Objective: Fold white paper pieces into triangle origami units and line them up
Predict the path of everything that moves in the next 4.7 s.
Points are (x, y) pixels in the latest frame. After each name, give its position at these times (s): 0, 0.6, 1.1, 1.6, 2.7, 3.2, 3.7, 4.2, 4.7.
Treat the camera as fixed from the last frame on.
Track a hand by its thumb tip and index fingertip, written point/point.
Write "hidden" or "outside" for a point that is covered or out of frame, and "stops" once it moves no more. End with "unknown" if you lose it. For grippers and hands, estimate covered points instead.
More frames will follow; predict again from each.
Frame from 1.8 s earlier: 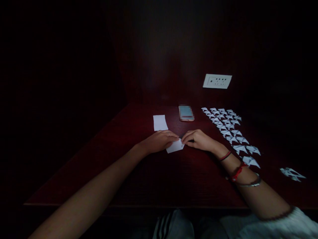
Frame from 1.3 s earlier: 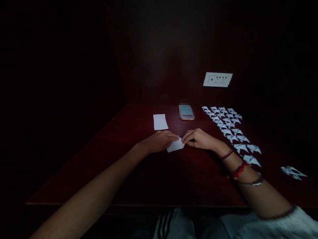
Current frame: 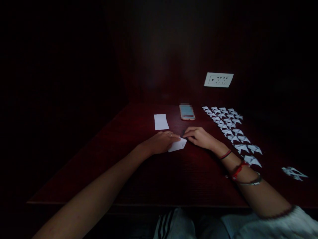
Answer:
white folded origami paper: (177, 143) (178, 144) (178, 144) (181, 144) (185, 138) (186, 138) (185, 140) (185, 139) (185, 137)
left hand: (173, 143)/(183, 140) (173, 143)/(182, 141) (173, 142)/(182, 141) (177, 144)/(179, 140) (178, 148)/(182, 141) (181, 153)/(184, 143) (183, 158)/(188, 146) (182, 152)/(183, 146) (181, 154)/(185, 145)
right hand: (188, 137)/(181, 139) (187, 139)/(180, 140) (195, 141)/(189, 144) (186, 141)/(181, 134) (191, 138)/(192, 137) (191, 138)/(193, 134) (189, 138)/(190, 135) (192, 137)/(191, 136) (190, 134)/(188, 130)

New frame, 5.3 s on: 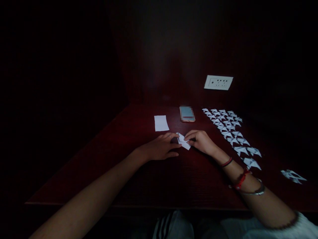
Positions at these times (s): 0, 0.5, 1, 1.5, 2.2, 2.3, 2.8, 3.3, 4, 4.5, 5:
left hand: (179, 156)/(183, 148) (178, 156)/(184, 146) (177, 152)/(182, 143) (177, 153)/(184, 146) (176, 153)/(184, 146) (177, 153)/(185, 146) (176, 152)/(182, 145) (179, 150)/(183, 143) (180, 148)/(183, 142) (179, 147)/(182, 142) (176, 146)/(182, 141)
right hand: (188, 141)/(183, 141) (187, 143)/(182, 144) (185, 142)/(181, 143) (184, 142)/(181, 142) (184, 141)/(181, 142) (183, 141)/(181, 142) (190, 144)/(185, 145) (193, 144)/(189, 147) (188, 141)/(182, 139) (187, 140)/(180, 138) (187, 140)/(180, 138)

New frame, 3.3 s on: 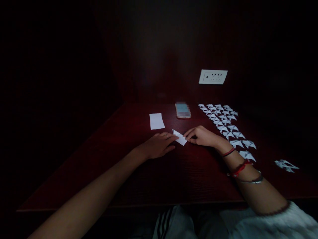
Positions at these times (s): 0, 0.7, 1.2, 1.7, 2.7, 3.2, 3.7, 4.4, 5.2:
left hand: (175, 148)/(180, 140) (177, 145)/(179, 139) (175, 145)/(178, 139) (173, 143)/(179, 139) (172, 135)/(176, 131) (171, 134)/(174, 134) (172, 137)/(175, 134) (167, 138)/(171, 138) (172, 137)/(175, 136)
right hand: (190, 140)/(186, 144) (184, 137)/(179, 136) (183, 137)/(176, 135) stops

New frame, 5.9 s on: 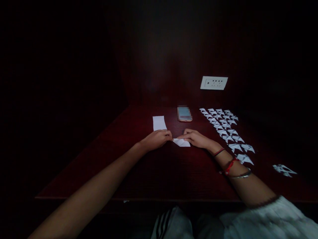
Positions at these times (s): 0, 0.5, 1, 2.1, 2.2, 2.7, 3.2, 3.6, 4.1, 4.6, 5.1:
left hand: (169, 140)/(174, 141) (164, 138)/(171, 139) (168, 141)/(174, 141) (166, 140)/(174, 140) (165, 140)/(174, 140) (166, 140)/(172, 140) (171, 140)/(173, 138) (180, 146)/(179, 140) (176, 148)/(182, 148) (172, 147)/(178, 146) (173, 148)/(175, 144)
right hand: (184, 140)/(176, 138) (185, 141)/(175, 140) (185, 141)/(176, 141) (186, 141)/(175, 140) (186, 141)/(176, 140) (195, 138)/(183, 140) (185, 142)/(180, 137) (182, 142)/(181, 139) (187, 137)/(185, 134) (186, 133)/(185, 130) (182, 138)/(180, 135)

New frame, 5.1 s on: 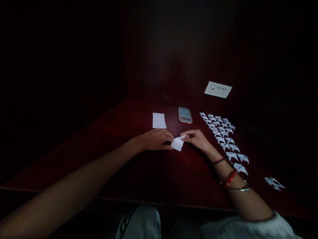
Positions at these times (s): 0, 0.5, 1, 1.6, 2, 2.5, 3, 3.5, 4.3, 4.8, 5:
left hand: (173, 149)/(175, 144) (171, 144)/(173, 141) (171, 144)/(177, 136) (171, 145)/(177, 140) (172, 145)/(177, 141) (171, 145)/(177, 143) (171, 145)/(176, 141) (171, 145)/(175, 139) unknown
right hand: (182, 140)/(180, 136) (179, 146)/(175, 145) (179, 147)/(176, 148) (181, 148)/(175, 150) (181, 148)/(175, 151) (182, 144)/(177, 145) (183, 147)/(178, 148) (185, 144)/(180, 145) (182, 144)/(175, 143) (188, 145)/(181, 145) (184, 145)/(177, 142)

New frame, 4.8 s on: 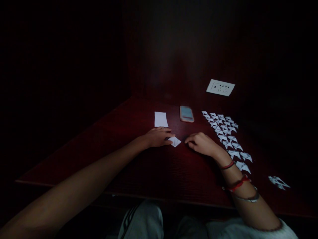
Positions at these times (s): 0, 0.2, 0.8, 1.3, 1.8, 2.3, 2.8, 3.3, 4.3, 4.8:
left hand: (173, 143)/(176, 136) (174, 143)/(176, 136) (174, 143)/(175, 136) (174, 143)/(173, 137) (175, 143)/(173, 137) (175, 143)/(173, 136) (175, 143)/(173, 137) (176, 144)/(178, 143) (176, 149)/(177, 144) (175, 149)/(175, 143)
right hand: (189, 143)/(183, 143) (186, 143)/(178, 140) (183, 146)/(177, 145) (183, 151)/(178, 151) (184, 144)/(179, 140) (184, 146)/(178, 145) (184, 148)/(178, 149) (185, 147)/(180, 143) (183, 145)/(176, 143) unknown

